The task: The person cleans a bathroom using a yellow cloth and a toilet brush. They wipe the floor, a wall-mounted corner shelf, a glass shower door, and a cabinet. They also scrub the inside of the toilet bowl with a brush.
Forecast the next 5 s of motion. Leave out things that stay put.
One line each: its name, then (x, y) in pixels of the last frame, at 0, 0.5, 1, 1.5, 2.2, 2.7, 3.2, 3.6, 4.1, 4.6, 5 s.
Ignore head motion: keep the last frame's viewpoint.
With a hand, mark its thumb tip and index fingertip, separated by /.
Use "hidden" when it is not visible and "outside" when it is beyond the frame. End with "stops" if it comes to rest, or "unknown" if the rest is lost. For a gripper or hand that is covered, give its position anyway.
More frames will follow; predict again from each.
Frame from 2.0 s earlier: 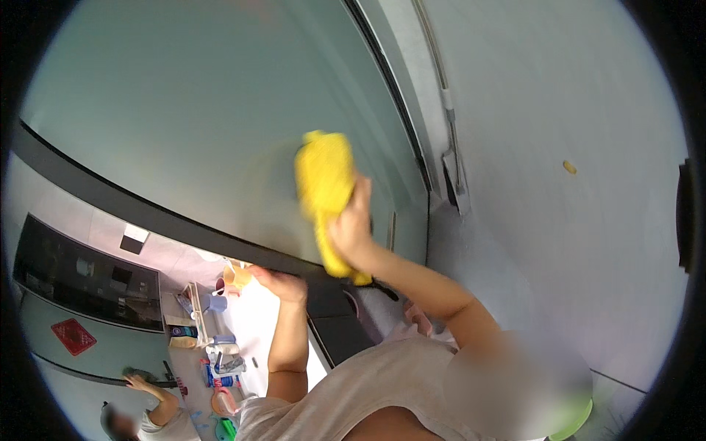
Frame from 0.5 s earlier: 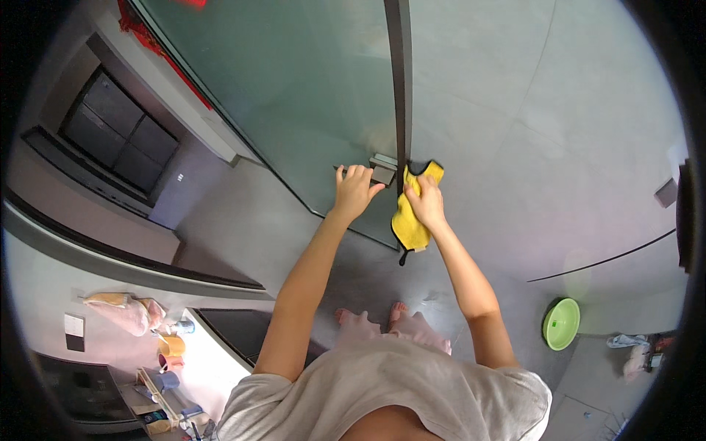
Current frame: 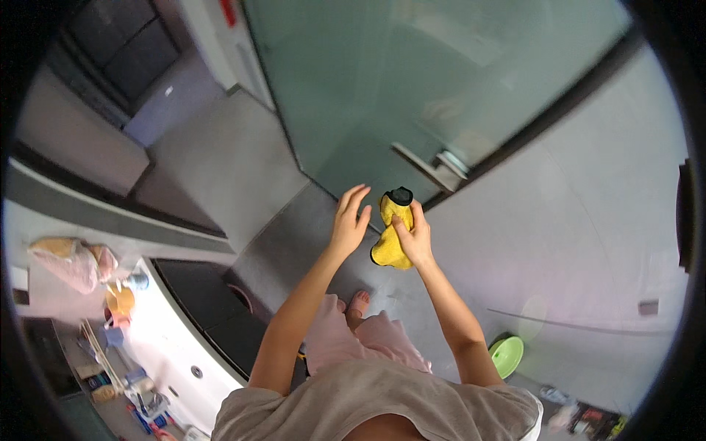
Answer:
yellow cleaning cloth: (394, 228) (273, 221) (211, 253) (184, 286) (197, 304) (178, 271) (209, 309) (228, 310) (218, 271) (220, 324) (266, 320)
left hand: (368, 206)/(367, 188) (273, 236)/(270, 229) (217, 263)/(210, 261) (226, 320)/(218, 318) (222, 335)/(213, 344) (223, 336)/(213, 346) (241, 343)/(231, 350) (257, 354)/(247, 356) (269, 354)/(259, 360) (278, 353)/(263, 355) (317, 373)/(317, 387)
right hand: (396, 217)/(405, 200) (272, 225)/(270, 212) (213, 256)/(205, 244) (188, 298)/(176, 290) (191, 312)/(185, 310) (169, 280)/(160, 274) (209, 315)/(198, 310) (230, 320)/(219, 314) (210, 273)/(207, 260) (226, 336)/(214, 337) (277, 324)/(280, 330)

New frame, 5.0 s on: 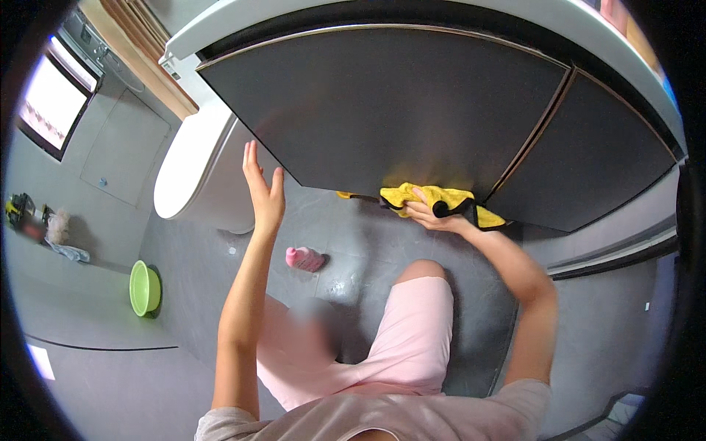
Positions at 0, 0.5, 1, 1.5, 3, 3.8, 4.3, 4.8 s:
yellow cleaning cloth: (439, 203) (355, 146) (375, 163) (320, 189) (506, 131) (556, 312) (470, 283) (440, 294)
pink cleaner bottle: (306, 259) (306, 259) (306, 259) (306, 259) (375, 274) (434, 249) (477, 223) (504, 250)
dark cabinet door with copper trim: (585, 160) (585, 160) (585, 160) (585, 160) (585, 160) (566, 186) (557, 182) (557, 182)
left hand: (278, 171)/(256, 144) (273, 193)/(270, 160) (278, 196)/(276, 160) (282, 210)/(285, 201) (369, 282)/(376, 263) (424, 252)/(428, 232) (474, 229)/(470, 204) (495, 286)/(507, 239)
right hand: (417, 211)/(404, 205) (326, 160)/(311, 146) (366, 174)/(356, 165) (312, 196)/(291, 187) (509, 99)/(530, 63) (578, 290)/(594, 265) (466, 280)/(484, 244) (462, 245)/(485, 235)

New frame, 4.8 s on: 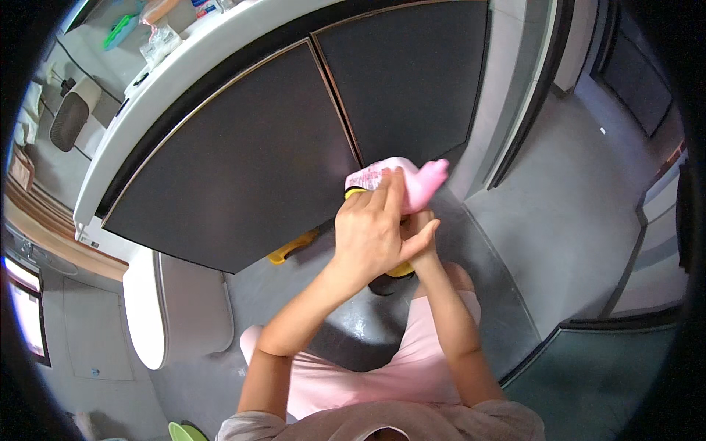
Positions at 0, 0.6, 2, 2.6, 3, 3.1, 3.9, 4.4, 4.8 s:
yellow cleaning cloth: (395, 265) (441, 230) (386, 59) (175, 196) (163, 272) (198, 274) (287, 317) stops
pink cleaner bottle: (399, 183) (447, 165) hidden hidden hidden hidden hidden hidden hidden
dark cabinet door with copper trim: (243, 165) (253, 188) (238, 171) (222, 232) (222, 232) (222, 232) (222, 232) (222, 232) hidden
white toilet lid and seat: (145, 309) (145, 309) (145, 309) (145, 309) (145, 309) (145, 309) (112, 302) (109, 232) (111, 232)
left hand: (424, 217)/(399, 175) (318, 111)/(291, 82) (285, 158)/(256, 130) (229, 308)/(223, 292) (199, 368)/(203, 362) (186, 372)/(192, 366) (95, 336)/(97, 328) (85, 218)/(77, 204) (103, 230)/(92, 207)
right hand: (380, 213)/(394, 191) (428, 205)/(437, 185) (406, 27)/(420, 3) (167, 203)/(132, 200) (157, 258)/(142, 263) (194, 270)/(179, 274) (257, 288)/(255, 276) (207, 229)/(205, 220) (201, 207)/(199, 196)

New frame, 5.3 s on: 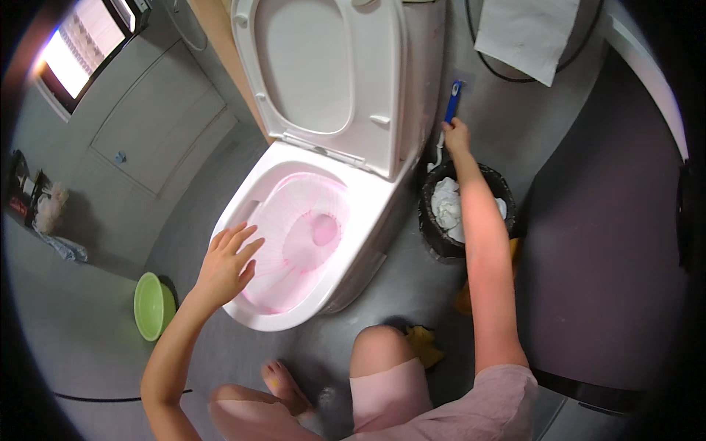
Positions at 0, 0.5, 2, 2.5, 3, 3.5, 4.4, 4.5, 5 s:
blue and white toilet brush: (447, 127) (420, 166) (265, 238) (215, 249) (309, 204) (266, 182) (301, 228) (294, 214) (303, 180)
left hand: (249, 264)/(261, 242) (207, 240)/(208, 231) (224, 237)/(231, 232) (225, 235)/(232, 228) (226, 235)/(232, 228) (227, 234)/(234, 227) (225, 234)/(231, 226) (225, 235)/(231, 227) (226, 222)/(229, 216)
right hand: (439, 121)/(447, 124) (444, 163)/(441, 149) (314, 230)/(317, 226) (263, 243)/(265, 243) (356, 204)/(359, 204) (306, 179)/(307, 177) (363, 212)/(354, 212) (359, 202)/(347, 201) (353, 176)/(347, 168)

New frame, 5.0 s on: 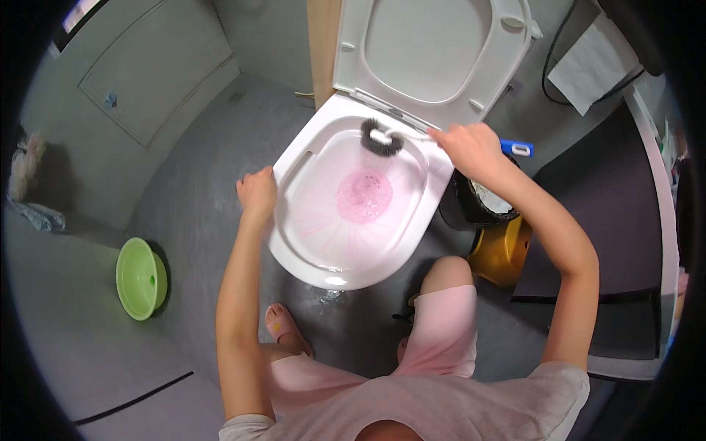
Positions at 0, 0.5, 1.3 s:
blue and white toilet brush: (441, 141) (452, 162) (455, 126)
right hand: (444, 145)/(436, 136) (461, 159)/(456, 153) (461, 133)/(460, 133)

